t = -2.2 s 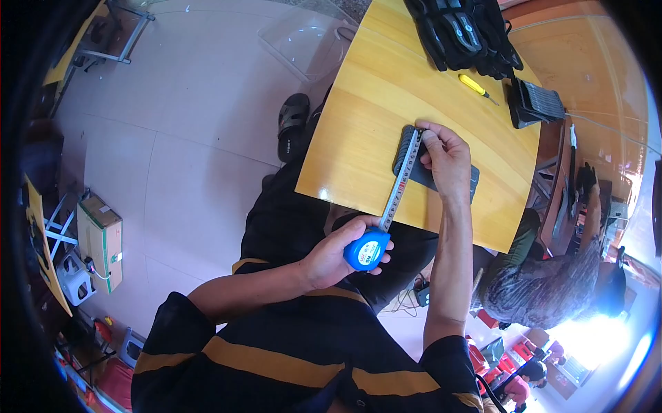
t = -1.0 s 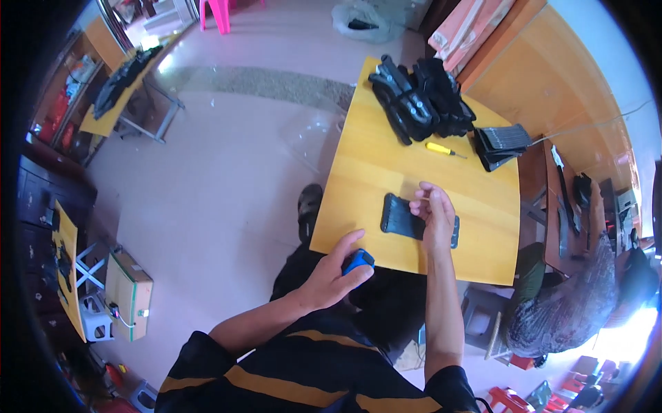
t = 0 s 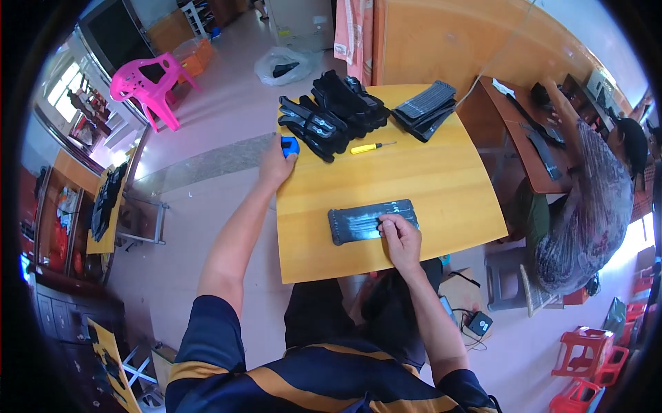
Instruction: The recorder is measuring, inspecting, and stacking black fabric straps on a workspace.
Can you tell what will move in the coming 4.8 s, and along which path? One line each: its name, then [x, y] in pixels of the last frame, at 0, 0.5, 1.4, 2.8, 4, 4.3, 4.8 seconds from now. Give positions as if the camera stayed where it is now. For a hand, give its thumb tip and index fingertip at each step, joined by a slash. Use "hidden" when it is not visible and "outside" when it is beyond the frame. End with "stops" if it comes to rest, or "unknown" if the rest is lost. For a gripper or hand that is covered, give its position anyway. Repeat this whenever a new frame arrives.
wide black fabric strap: [372, 222] [372, 222] [372, 221] [381, 220] [383, 219] [393, 213] [381, 223]
left hand: [295, 155]/[281, 136] [344, 219]/[332, 210] [345, 217]/[339, 216] [347, 207]/[341, 206] [341, 209]/[337, 205] [340, 213]/[338, 202] [366, 218]/[379, 207]
right hand: [387, 220]/[382, 219] [387, 218]/[383, 216] [371, 219]/[374, 215] [348, 209]/[350, 220] [398, 205]/[396, 216] [404, 189]/[400, 201] [376, 190]/[373, 200]

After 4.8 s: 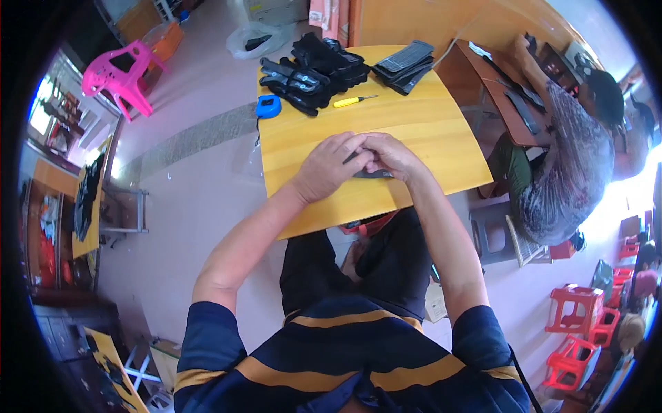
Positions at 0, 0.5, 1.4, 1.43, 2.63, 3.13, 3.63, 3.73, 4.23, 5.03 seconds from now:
wide black fabric strap: [369, 168] [370, 149] [363, 149] [364, 149] [362, 151] [364, 151] [364, 152] [357, 138] [344, 120] [301, 204]
left hand: [353, 164]/[365, 153] [355, 141]/[354, 135] [382, 155]/[377, 154] [381, 153]/[377, 153] [381, 153]/[377, 150] [383, 156]/[379, 153] [383, 153]/[379, 150] [378, 133]/[372, 131] [346, 113]/[337, 112] [289, 201]/[287, 194]
right hand: [361, 139]/[358, 149] [395, 172]/[396, 162] [406, 167]/[409, 164] [406, 167]/[409, 165] [396, 169]/[400, 169] [395, 178]/[398, 167] [389, 183]/[396, 172] [387, 184]/[393, 173] [384, 174]/[400, 145] [376, 171]/[398, 145]

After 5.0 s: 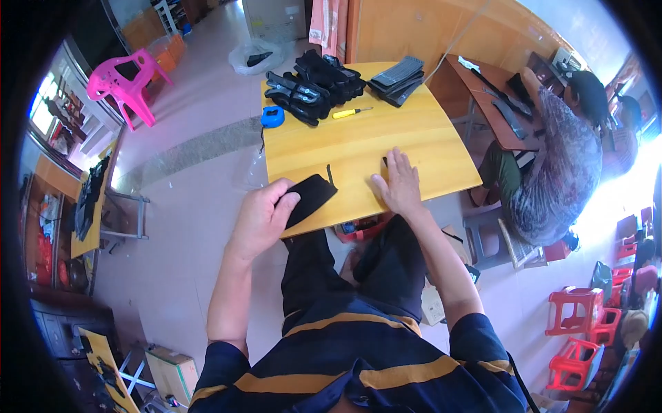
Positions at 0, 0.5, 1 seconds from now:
wide black fabric strap: [305, 199] [306, 198] [377, 202]
left hand: [294, 196]/[292, 191] [296, 193]/[294, 189] [368, 215]/[384, 212]
right hand: [373, 177]/[393, 153] [373, 192]/[395, 171] [411, 188]/[382, 191]

